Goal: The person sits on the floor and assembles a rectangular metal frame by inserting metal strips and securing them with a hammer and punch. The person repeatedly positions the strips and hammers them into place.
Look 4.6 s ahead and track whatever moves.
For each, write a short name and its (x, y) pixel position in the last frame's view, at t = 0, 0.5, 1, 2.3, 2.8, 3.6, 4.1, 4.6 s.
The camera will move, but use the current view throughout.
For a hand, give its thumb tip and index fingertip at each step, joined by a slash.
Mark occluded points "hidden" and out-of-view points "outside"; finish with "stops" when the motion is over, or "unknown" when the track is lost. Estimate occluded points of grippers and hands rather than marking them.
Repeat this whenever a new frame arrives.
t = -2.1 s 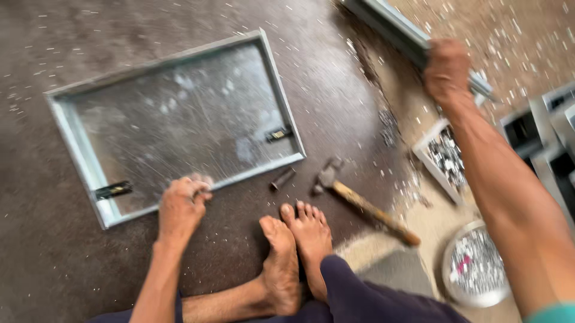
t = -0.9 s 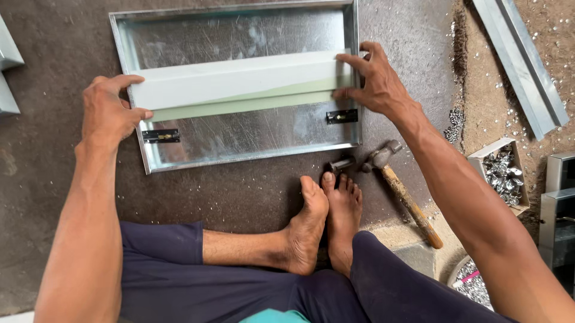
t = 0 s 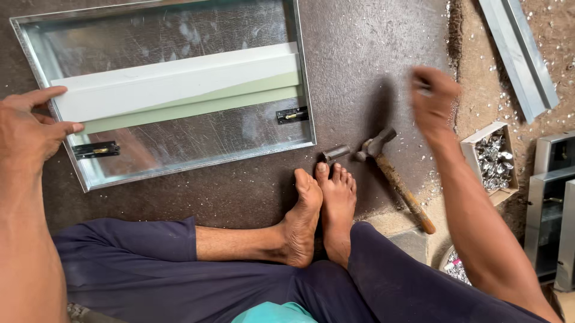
rectangular metal tray frame with latches: (171, 90) (171, 90) (196, 89) (199, 83) stops
white and green metal strip: (180, 90) (183, 89) (206, 84) stops
wooden-handled ball-peen hammer: (398, 182) (398, 182) (398, 182) (380, 102) (382, 114) (373, 120) (348, 76) (370, 77)
short steel punch: (335, 153) (335, 153) (335, 153) hidden hidden (297, 14) (293, 17) (309, 42)
left hand: (89, 125)/(63, 86) (84, 130)/(63, 94) (116, 127)/(93, 93) unknown
right hand: (409, 69)/(409, 68) (302, 56)/(311, 59) (325, 70)/(334, 72) (386, 144)/(384, 157) (387, 152)/(383, 152) (376, 160)/(374, 154) (362, 113)/(363, 135) (405, 106)/(392, 124)

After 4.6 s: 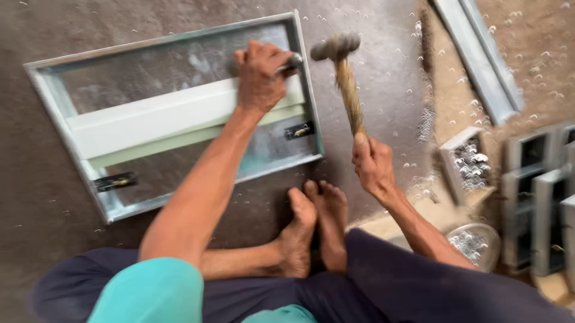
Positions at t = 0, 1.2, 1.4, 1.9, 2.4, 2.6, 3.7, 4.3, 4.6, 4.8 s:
rectangular metal tray frame with latches: (182, 115) (182, 115) (182, 115) (181, 119) (219, 121) (237, 123) stops
white and green metal strip: (189, 118) (189, 118) (189, 118) (188, 117) (226, 119) (238, 122) stops
wooden-handled ball-peen hammer: (349, 96) (388, 188) (388, 188) (388, 188) (388, 188) (388, 188) (532, 207) (537, 212) (487, 159) (549, 202)
short steel punch: (289, 65) (99, 139) (60, 154) (65, 154) (101, 160) (69, 167) (321, 93) (322, 91) (304, 67) (322, 90)
left hand: (287, 69)/(291, 55) (90, 152)/(75, 131) (87, 156)/(67, 125) (85, 157)/(65, 127) (125, 164)/(102, 135) (108, 149)/(69, 126) (325, 101)/(326, 87) (330, 101)/(325, 87) (327, 75)/(313, 68) (329, 100)/(325, 87)
right hand: (383, 121)/(373, 138) (422, 114)/(423, 107) (427, 112)/(426, 115) (324, 93)/(323, 78) (332, 108)/(337, 101) (366, 164)/(384, 146) (490, 206)/(449, 197) (458, 180)/(431, 189) (463, 182)/(438, 183) (467, 178)/(438, 182)

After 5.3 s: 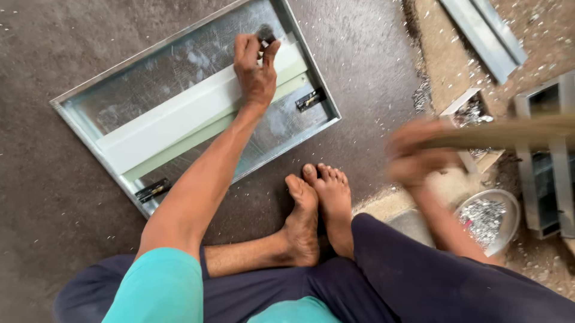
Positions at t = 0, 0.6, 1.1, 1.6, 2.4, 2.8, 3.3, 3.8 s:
wooden-handled ball-peen hammer: (512, 135) (347, 129) (395, 165) (395, 165) (390, 151) (385, 127) (314, 106) (457, 96)
short steel punch: (264, 39) (259, 37) (209, 178) (221, 133) (245, 130) (252, 133) (215, 98) (260, 80)
left hand: (284, 33)/(269, 36) (272, 27)/(262, 25) (217, 174)/(211, 173) (222, 134)/(222, 141) (270, 135)/(244, 133) (272, 140)/(252, 140) (233, 99)/(229, 97) (260, 81)/(267, 59)
right hand: (391, 140)/(384, 150) (367, 155)/(365, 162) (415, 139)/(417, 134) (421, 96)/(415, 96) (366, 149)/(379, 127) (391, 165)/(391, 157) (333, 142)/(339, 148) (392, 139)/(372, 141)

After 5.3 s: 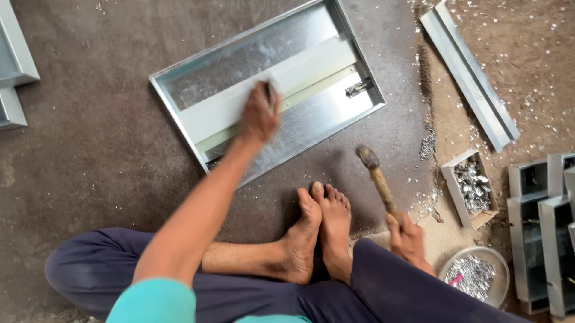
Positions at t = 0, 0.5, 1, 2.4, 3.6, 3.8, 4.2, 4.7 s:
rectangular metal tray frame with latches: (268, 94) (317, 49) (223, 116) stops
wooden-handled ball-peen hammer: (383, 188) (395, 190) (395, 190) (395, 190) (508, 164) (349, 135) (510, 174) (498, 168)
short steel punch: (269, 92) outside (282, 194) (245, 165) (311, 98) (309, 99) (311, 97) (280, 71)
left hand: (277, 89)/(275, 90) (299, 26)/outside (301, 203)/(279, 195) (276, 187)/(247, 166) (317, 104)/(314, 92) (319, 103)/(317, 95) (319, 104)/(316, 92) (289, 67)/(278, 57)
right hand: (389, 219)/(388, 222) (354, 116)/(330, 100) (335, 157)/(336, 141) (314, 108)/(321, 113) (457, 171)/(428, 174) (367, 172)/(363, 186) (427, 158)/(411, 167) (409, 138)/(392, 148)

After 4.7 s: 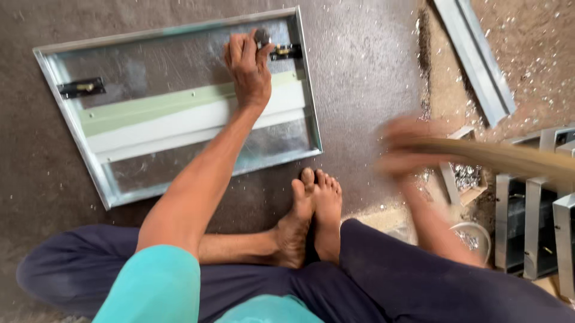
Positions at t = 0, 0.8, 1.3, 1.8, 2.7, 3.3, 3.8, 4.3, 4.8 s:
wooden-handled ball-peen hammer: (503, 157) (381, 182) (381, 182) (381, 182) (381, 182) (383, 181) (386, 124) (522, 165) (482, 117)
short steel punch: (261, 40) (283, 130) (284, 128) (284, 129) (285, 127) (312, 116) (305, 53) (315, 77) (284, 32)
left hand: (272, 36)/(258, 23) (298, 144)/(284, 132) (294, 136)/(280, 130) (294, 138)/(281, 133) (294, 139)/(279, 129) (320, 125)/(306, 117) (315, 61)/(311, 41) (320, 84)/(320, 72) (301, 35)/(290, 26)
right hand: (407, 120)/(388, 131) (425, 108)/(429, 99) (426, 101)/(432, 91) (428, 107)/(429, 109) (307, 82)/(307, 70) (388, 200)/(402, 190) (365, 167)/(357, 170) (404, 159)/(391, 165) (420, 131)/(402, 136)

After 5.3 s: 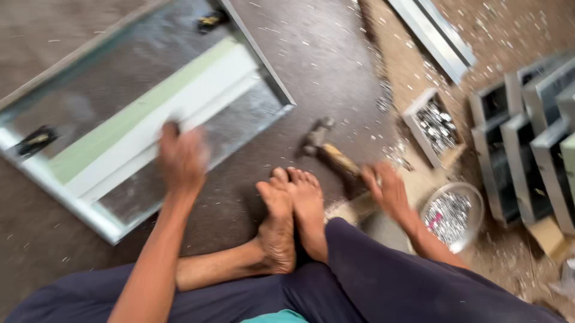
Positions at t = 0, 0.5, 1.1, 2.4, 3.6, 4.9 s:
rectangular metal tray frame with latches: (139, 117) (139, 117) (91, 114) (181, 88) (181, 88) (262, 97)
white and green metal strip: (155, 121) (155, 121) (40, 154) (186, 88) (186, 88) (266, 83)
wooden-handled ball-peen hammer: (346, 164) (298, 208) (298, 208) (244, 115) (263, 120) (393, 157)
short steel punch: (172, 130) (183, 146) (100, 103) (197, 85) (120, 63) hidden
left hand: (194, 128)/(197, 125) (184, 148)/(183, 150) (154, 104)/(125, 97) (203, 89)/(189, 66) (117, 49)/(97, 30) (280, 149)/(280, 125)
right hand: (365, 165)/(369, 162) (379, 96)/(384, 95) (212, 111)/(210, 78) (305, 131)/(313, 148) (294, 139)/(305, 153) (293, 119)/(302, 85)

